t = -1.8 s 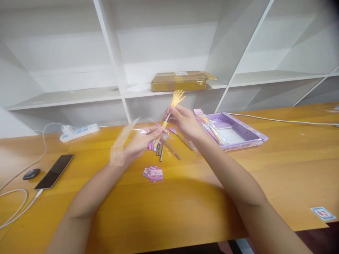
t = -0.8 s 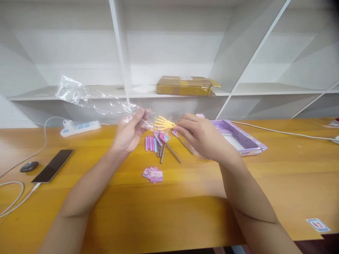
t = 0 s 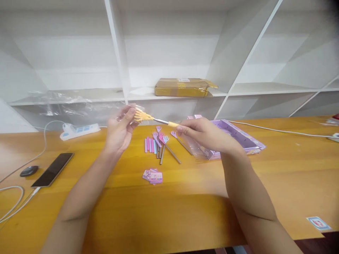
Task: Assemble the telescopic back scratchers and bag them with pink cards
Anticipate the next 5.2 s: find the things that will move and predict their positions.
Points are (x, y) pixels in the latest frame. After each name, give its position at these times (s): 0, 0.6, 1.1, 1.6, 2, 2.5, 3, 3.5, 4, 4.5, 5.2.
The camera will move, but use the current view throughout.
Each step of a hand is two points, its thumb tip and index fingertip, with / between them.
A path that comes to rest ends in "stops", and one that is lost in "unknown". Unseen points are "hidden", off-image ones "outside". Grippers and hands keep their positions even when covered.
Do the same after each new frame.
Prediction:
yellow back scratcher: (167, 123) (159, 123) (142, 118) (135, 116) (134, 115) (140, 115) (147, 120) (144, 115) (148, 118) stops
clear plastic bag: (87, 108) (107, 101) (112, 105) (119, 108) (128, 112) (137, 114) (146, 119) (142, 114) (147, 116) (144, 112) (140, 112)
left hand: (136, 108)/(134, 107) (145, 113)/(144, 113) (141, 111)/(141, 113) (149, 116)/(149, 117) (157, 121)/(157, 125) (156, 121)/(159, 127) (156, 120)/(158, 127) (155, 121)/(157, 128) (157, 122)/(159, 131) (159, 125)/(161, 138) (167, 143)/(165, 139)
right hand: (175, 127)/(181, 137) (167, 127)/(172, 140) (171, 130)/(173, 139) (166, 132)/(166, 135) (161, 135)/(161, 124) (164, 137)/(166, 131) (168, 141)/(167, 142) (165, 139)/(170, 141) (164, 144)/(165, 144) (165, 139)/(163, 140) (165, 132)/(169, 129)

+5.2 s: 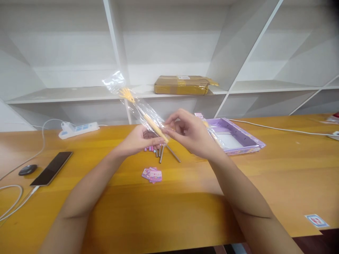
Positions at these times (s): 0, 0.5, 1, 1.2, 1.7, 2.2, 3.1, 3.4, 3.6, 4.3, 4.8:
yellow back scratcher: (146, 116) (148, 122) (145, 123) (145, 123) (166, 155) (154, 182) (152, 184) (152, 186) (152, 186) (158, 188) (157, 188)
clear plastic bag: (139, 110) (141, 112) (137, 113) (137, 113) (166, 153) (154, 182) (152, 181) (151, 182) (151, 181) (157, 182) (157, 182)
pink card: hidden hidden hidden hidden hidden hidden hidden (159, 169) (163, 140) (158, 129) (157, 132)
left hand: (166, 142)/(165, 138) (166, 146)/(166, 143) (166, 146)/(163, 145) (164, 147)/(161, 151) (168, 181)/(166, 181) (147, 154)/(148, 150) (151, 143)/(147, 146) (152, 139)/(145, 148) (152, 135)/(146, 147) (154, 139)/(155, 147) (152, 130)/(154, 142)
right hand: (164, 131)/(168, 127) (162, 140)/(174, 146) (163, 135)/(177, 145) (162, 137)/(174, 147) (158, 134)/(159, 133) (147, 164)/(146, 160) (158, 185)/(160, 174) (163, 173)/(170, 169) (170, 142)/(174, 144) (161, 131)/(170, 137) (161, 134)/(166, 138)

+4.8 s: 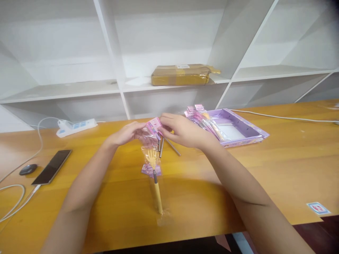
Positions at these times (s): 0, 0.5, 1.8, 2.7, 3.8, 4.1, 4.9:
yellow back scratcher: (156, 183) (155, 183) (155, 183) (153, 181) (153, 174) (157, 176) (155, 174)
clear plastic bag: (156, 178) (155, 178) (154, 179) (153, 177) (153, 171) (157, 172) (154, 171)
pink card: (154, 126) (150, 128) (150, 132) (149, 139) (151, 135) (152, 135) (150, 133)
left hand: (149, 124)/(152, 137) (148, 127)/(151, 138) (151, 128)/(153, 137) (152, 123)/(155, 133) (155, 141)/(153, 144) (155, 143)/(157, 141) (156, 140)/(158, 141)
right hand: (159, 128)/(164, 133) (157, 127)/(162, 134) (156, 130)/(154, 130) (154, 136)/(149, 135) (156, 135)/(156, 136) stops

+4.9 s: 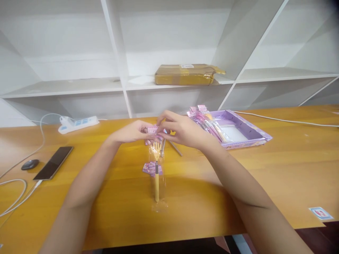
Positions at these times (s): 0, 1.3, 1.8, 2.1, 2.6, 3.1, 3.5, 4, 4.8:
yellow back scratcher: (157, 174) (156, 178) (156, 179) (154, 169) (151, 154) (171, 136) (210, 119) (212, 126) (211, 128)
clear plastic bag: (156, 170) (156, 174) (156, 175) (153, 165) (150, 149) (165, 129) (209, 116) (210, 124) (210, 126)
pink card: (153, 132) (155, 133) (155, 135) (149, 129) (144, 120) (144, 105) (203, 92) (197, 107) (196, 110)
left hand: (159, 139)/(161, 140) (158, 138)/(159, 142) (155, 143)/(157, 143) (149, 136)/(152, 134) (143, 125)/(147, 122) (140, 114)/(145, 113) (140, 115)/(146, 114) (140, 115)/(145, 114) (139, 133)/(141, 132)
right hand: (160, 132)/(160, 134) (157, 138)/(164, 139) (161, 140)/(163, 142) (159, 155)/(160, 151) (151, 156)/(152, 155) (172, 137)/(166, 135) (207, 116)/(208, 108) (209, 123)/(205, 116) (178, 130)/(178, 129)

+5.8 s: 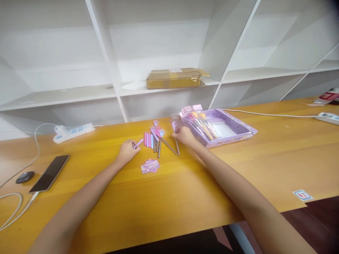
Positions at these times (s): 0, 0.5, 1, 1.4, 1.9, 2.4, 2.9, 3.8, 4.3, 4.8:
purple handle grip: (139, 143) (142, 163) (143, 163) (141, 162) (141, 165) (138, 168) (130, 165) (134, 174) (138, 176) (138, 173)
telescopic rod with purple claw: (176, 139) (175, 155) (168, 153) (168, 152) (167, 156) (163, 158) (156, 155) (156, 172) stops
left hand: (137, 147)/(136, 147) (143, 164)/(146, 163) (145, 165)/(148, 165) (143, 164)/(146, 163) (140, 166)/(145, 164) (140, 171)/(146, 168) (136, 167)/(139, 167) (142, 178)/(141, 177) (145, 181)/(144, 180) (147, 180)/(146, 176)
right hand: (174, 134)/(178, 135) (183, 144)/(181, 147) (179, 148)/(178, 149) (179, 149)/(173, 151) (176, 150)/(168, 157) (175, 153)/(166, 161) (177, 150)/(176, 144) (175, 172)/(168, 174) (170, 176)/(166, 179) (169, 176)/(167, 178)

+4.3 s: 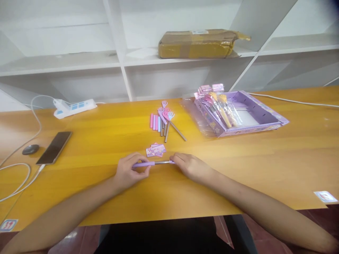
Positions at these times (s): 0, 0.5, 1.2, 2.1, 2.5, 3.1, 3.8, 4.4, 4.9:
purple handle grip: (144, 164) (145, 162) (127, 162) (100, 166) (99, 170) (142, 178) (149, 184) (115, 177) hidden
telescopic rod with purple claw: (166, 162) (167, 161) (168, 159) (181, 162) (181, 165) (174, 172) (167, 182) (170, 172) (180, 169)
left hand: (149, 165)/(149, 164) (151, 164)/(151, 160) (126, 160)/(120, 164) (98, 167)/(95, 172) (95, 171)/(99, 171) (136, 180)/(145, 175) (142, 184)/(145, 189) (109, 173)/(109, 177) unknown
right hand: (176, 162)/(171, 164) (175, 161)/(172, 163) (203, 157)/(200, 159) (254, 165)/(252, 158) (257, 166)/(252, 160) (210, 170)/(198, 170) (177, 182)/(178, 186) (226, 169)/(214, 166) (267, 169)/(258, 163)

